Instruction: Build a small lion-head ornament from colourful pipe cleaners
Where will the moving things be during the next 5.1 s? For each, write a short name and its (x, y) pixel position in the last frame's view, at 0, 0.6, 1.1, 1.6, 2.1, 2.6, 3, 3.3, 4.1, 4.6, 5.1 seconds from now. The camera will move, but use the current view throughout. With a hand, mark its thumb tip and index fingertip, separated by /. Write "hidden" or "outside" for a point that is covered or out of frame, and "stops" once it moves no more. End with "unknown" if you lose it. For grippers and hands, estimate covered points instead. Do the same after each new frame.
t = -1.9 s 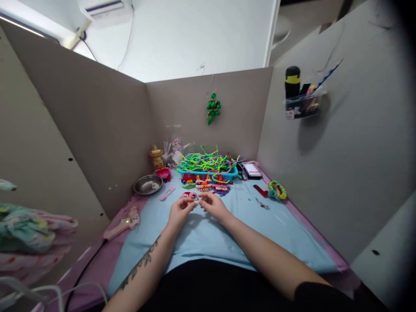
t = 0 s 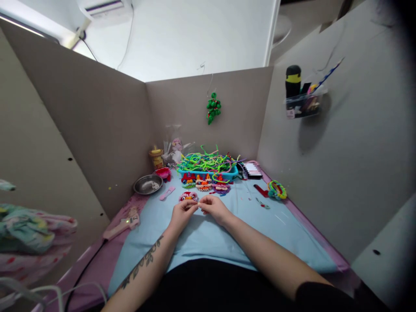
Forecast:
left hand: (199, 206)/(198, 204) (197, 204)/(197, 201) (197, 204)/(195, 202) (197, 206)/(197, 203) (197, 204)/(197, 210) (196, 203)/(196, 215) (194, 202)/(196, 206) (195, 203)/(194, 200) (196, 203)/(195, 202) (195, 202)/(194, 199) (198, 205)/(198, 205)

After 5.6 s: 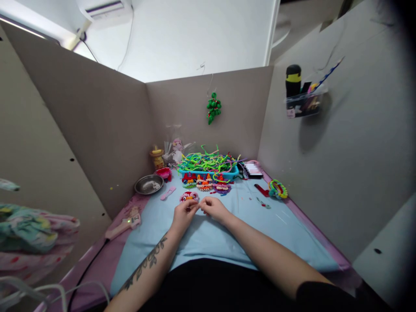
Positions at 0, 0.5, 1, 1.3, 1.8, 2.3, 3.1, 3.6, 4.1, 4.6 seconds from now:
short white pipe cleaner piece: (199, 205) (198, 203) (197, 206) (199, 204) (199, 201) (198, 202) (191, 205) stops
left hand: (199, 206)/(199, 204) (197, 205)/(199, 205) (197, 206)/(199, 210) (195, 204)/(197, 205) (194, 202)/(195, 199) (193, 202)/(194, 201) (184, 207)/(185, 206) stops
right hand: (199, 204)/(201, 207) (200, 204)/(200, 207) (200, 209)/(199, 212) (200, 206)/(199, 200) (203, 202)/(203, 200) (203, 203)/(202, 204) (198, 204)/(198, 203) (196, 202)/(198, 201) (196, 204)/(197, 201) (195, 204)/(194, 202)

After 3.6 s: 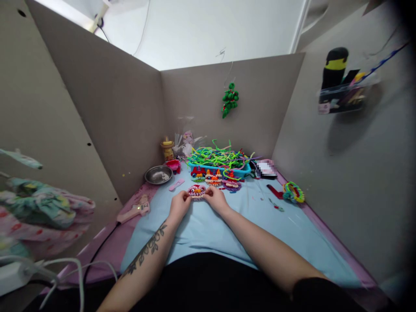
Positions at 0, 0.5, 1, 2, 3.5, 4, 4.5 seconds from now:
left hand: (190, 197)/(190, 198) (193, 199)/(192, 196) (194, 198)/(194, 198) (201, 201)/(201, 202) (199, 200)/(200, 203) (184, 192)/(187, 189) (194, 188)/(195, 193)

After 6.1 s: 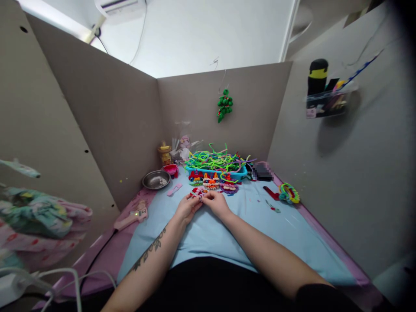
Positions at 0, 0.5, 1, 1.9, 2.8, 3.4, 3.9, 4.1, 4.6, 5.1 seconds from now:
left hand: (201, 196)/(197, 194) (201, 196)/(194, 192) (200, 195)/(191, 190) (202, 198)/(188, 186) (203, 198)/(190, 187) (202, 198)/(190, 189) (197, 193)/(192, 189) stops

